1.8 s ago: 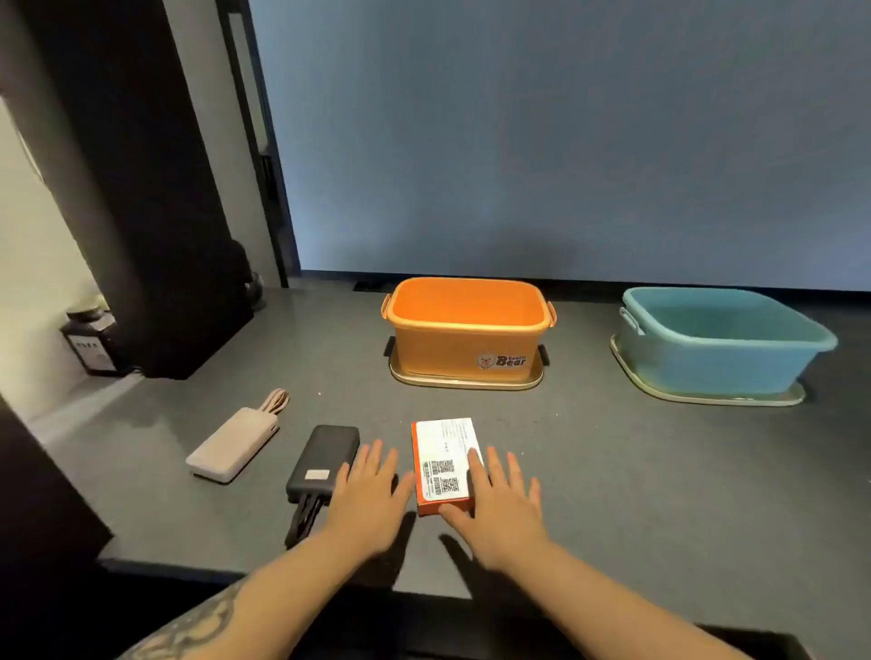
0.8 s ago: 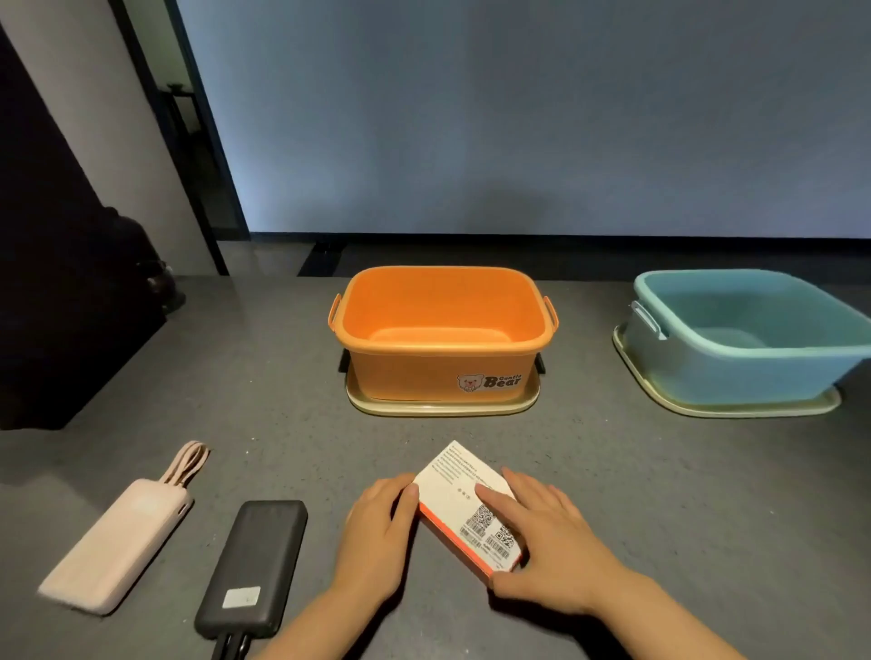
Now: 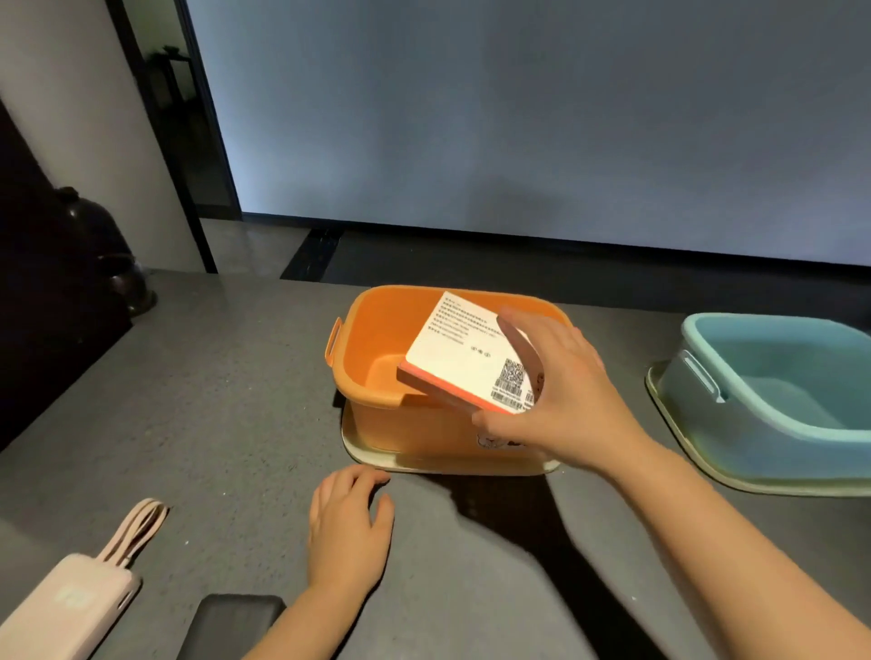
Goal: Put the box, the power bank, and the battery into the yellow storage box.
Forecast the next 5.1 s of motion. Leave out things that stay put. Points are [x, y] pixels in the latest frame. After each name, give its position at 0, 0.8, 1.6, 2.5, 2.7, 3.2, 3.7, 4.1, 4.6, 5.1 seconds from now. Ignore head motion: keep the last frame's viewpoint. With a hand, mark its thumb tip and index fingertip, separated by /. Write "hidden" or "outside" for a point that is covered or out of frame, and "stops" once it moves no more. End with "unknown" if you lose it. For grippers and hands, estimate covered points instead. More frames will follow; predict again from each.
white and orange box: [470, 357] [403, 378] stops
black power bank: [231, 630] [231, 630] outside [386, 558] [434, 451] [425, 343] [427, 359] [437, 367] stops
pink power bank: [61, 612] [61, 612] [61, 612] [61, 612] [61, 612] [61, 612] outside [92, 614] [339, 352] [455, 342]
left hand: [382, 492]/[389, 475] [390, 500]/[392, 481] outside [318, 616]/[270, 542] [354, 535]/[326, 492] [363, 480]/[339, 441] [195, 554]/[159, 506] [124, 638]/[60, 609] [375, 397]/[327, 316] [453, 372]/[462, 311]
right hand: [471, 418]/[492, 309] [414, 409]/[405, 350] [243, 604]/[224, 543] [371, 641]/[405, 547] [417, 526]/[456, 438] [424, 373]/[439, 327] [429, 387]/[439, 348] [369, 376]/[383, 340] [470, 373]/[482, 345] [514, 377]/[523, 350]

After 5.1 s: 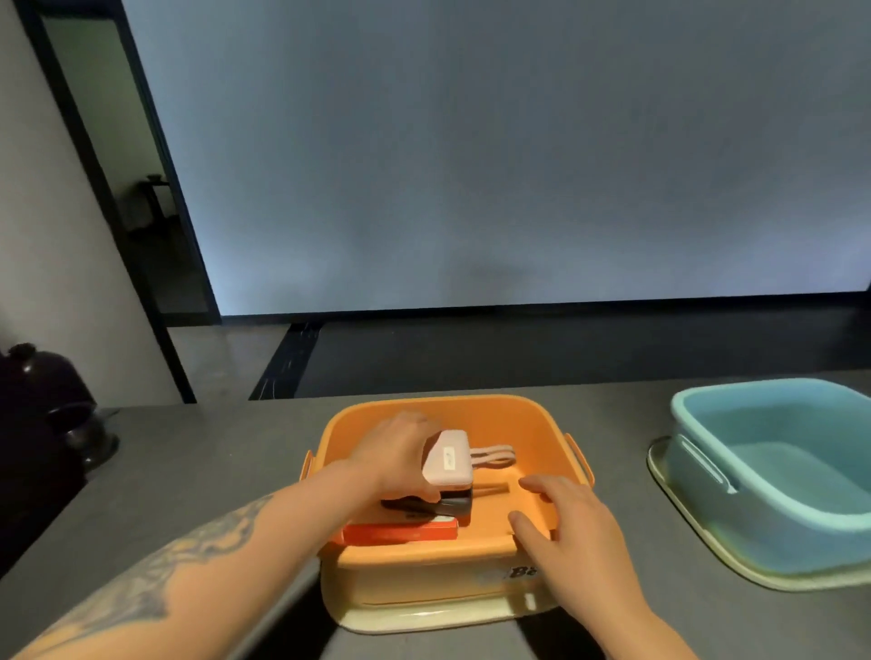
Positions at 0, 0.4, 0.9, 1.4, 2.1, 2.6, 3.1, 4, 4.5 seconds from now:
pink power bank: [442, 460] [459, 473] [404, 454] [395, 454] [421, 473] [400, 507] hidden hidden hidden
left hand: [445, 497]/[446, 423] [464, 508]/[494, 443] [470, 498]/[494, 446] [457, 503]/[478, 489] [432, 484]/[461, 456] [490, 519]/[507, 491] outside unknown
right hand: [510, 506]/[515, 472] [508, 514]/[498, 498] [510, 508]/[503, 495] [511, 508]/[500, 507] [512, 509]/[503, 497] [648, 616]/[638, 558] unknown

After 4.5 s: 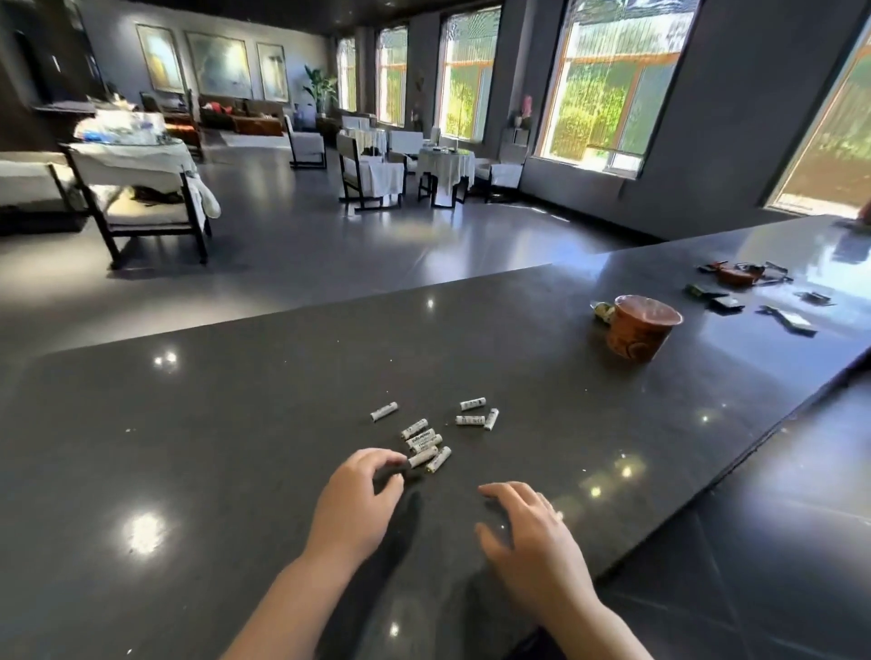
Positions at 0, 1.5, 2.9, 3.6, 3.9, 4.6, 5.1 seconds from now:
bunch of white batteries: [427, 449] [389, 460] [357, 465] [360, 461] [353, 457] [347, 452] [357, 438]
white battery: [385, 411] [385, 411] [385, 411] [385, 411] [385, 411] [380, 410] [359, 423]
white battery: [415, 429] [415, 429] [415, 429] [415, 429] [402, 413] [411, 426] [420, 438]
left hand: [398, 478]/[410, 463] [381, 428]/[405, 418] [350, 434]/[369, 427] [353, 434]/[372, 426] [342, 428]/[366, 418] [336, 425]/[354, 414] [349, 410]/[366, 400]
right hand: [476, 522]/[476, 483] [403, 444]/[412, 419] [393, 433]/[412, 418] [385, 400]/[403, 386] [387, 412]/[402, 397] [360, 415]/[383, 394] [367, 410]/[372, 382]

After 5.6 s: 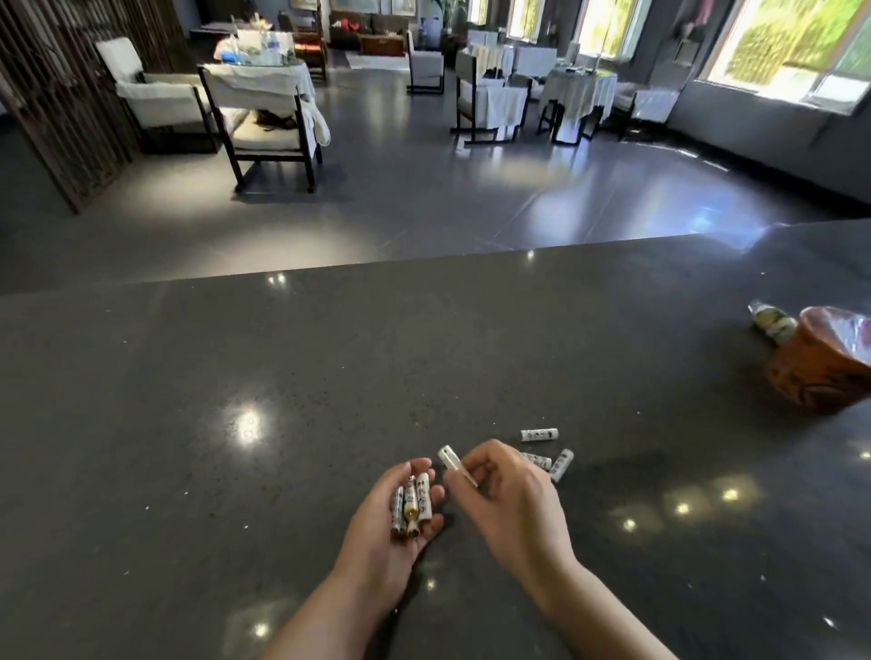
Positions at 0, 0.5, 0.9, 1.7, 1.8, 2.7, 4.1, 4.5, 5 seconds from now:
bunch of white batteries: [411, 504] [441, 501] [440, 488] [437, 468] [437, 462] [414, 404] hidden hidden hidden
white battery: [536, 461] [532, 459] [475, 447] hidden hidden hidden hidden hidden hidden
white battery: [561, 465] hidden hidden [460, 429] hidden hidden hidden hidden hidden
white battery: [539, 434] [539, 434] [539, 434] [539, 434] [539, 434] [463, 312] hidden hidden hidden
left hand: [415, 468]/[434, 464] [439, 463]/[467, 460] [442, 453]/[466, 445] [435, 433]/[463, 428] [442, 422]/[470, 420] [412, 376]/[432, 374] unknown
right hand: [443, 474]/[468, 481] [521, 457]/[531, 433] [469, 445]/[488, 461] [451, 437]/[459, 432] [435, 423]/[447, 418] [461, 318]/[466, 327] unknown

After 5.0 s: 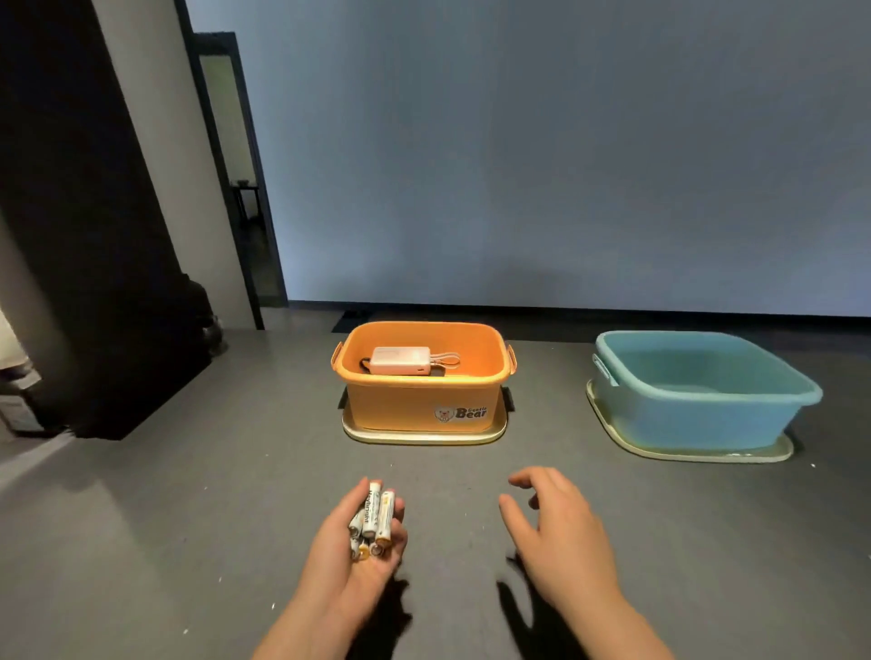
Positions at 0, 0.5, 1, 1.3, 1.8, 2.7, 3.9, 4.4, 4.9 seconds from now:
bunch of white batteries: [372, 520] [391, 439] [405, 343] [457, 344] [483, 387] [481, 402] [482, 399] [483, 403] [484, 409]
left hand: [379, 480]/[391, 487] [396, 410]/[405, 413] [422, 323]/[431, 326] [476, 336]/[470, 337] [488, 377]/[488, 369] [471, 377]/[485, 371] [465, 405]/[478, 383] [467, 386]/[476, 383] [473, 389]/[477, 377]
right hand: [501, 493]/[506, 478] [481, 420]/[484, 411] [470, 369]/[473, 360] [484, 356]/[484, 346] [498, 371]/[495, 357] [496, 374]/[494, 364] [502, 379]/[499, 369] [496, 361]/[494, 355] [483, 370]/[481, 370]

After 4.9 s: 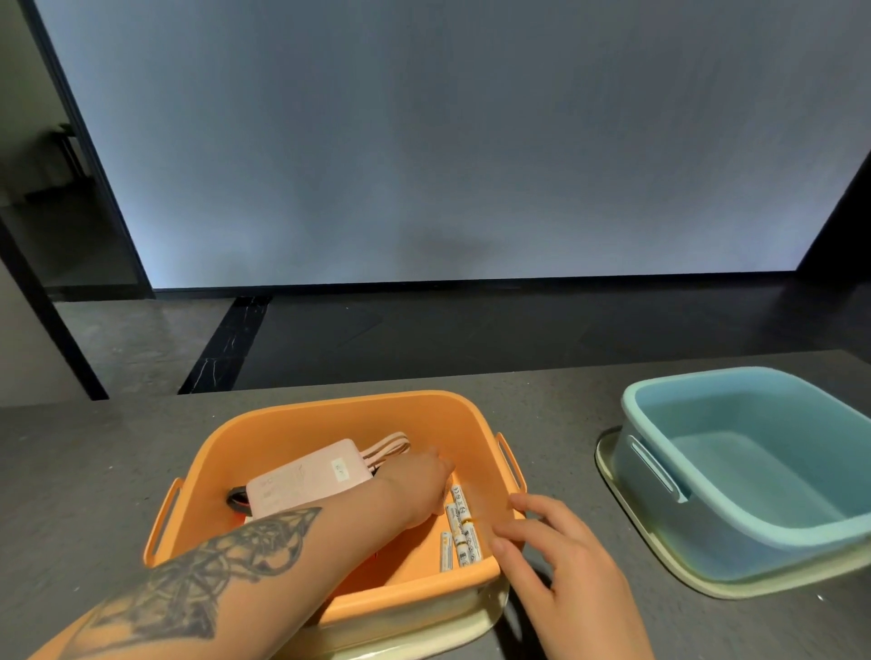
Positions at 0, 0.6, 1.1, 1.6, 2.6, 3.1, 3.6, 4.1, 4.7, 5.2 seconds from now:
left hand: [438, 498]/[440, 469] [448, 567]/[454, 504] [439, 523]/[444, 491] [449, 481]/[451, 462] [422, 478]/[424, 473] [434, 521]/[463, 471] [447, 498]/[449, 472] [444, 512]/[453, 463] [439, 495]/[447, 482] [464, 492]/[451, 459]

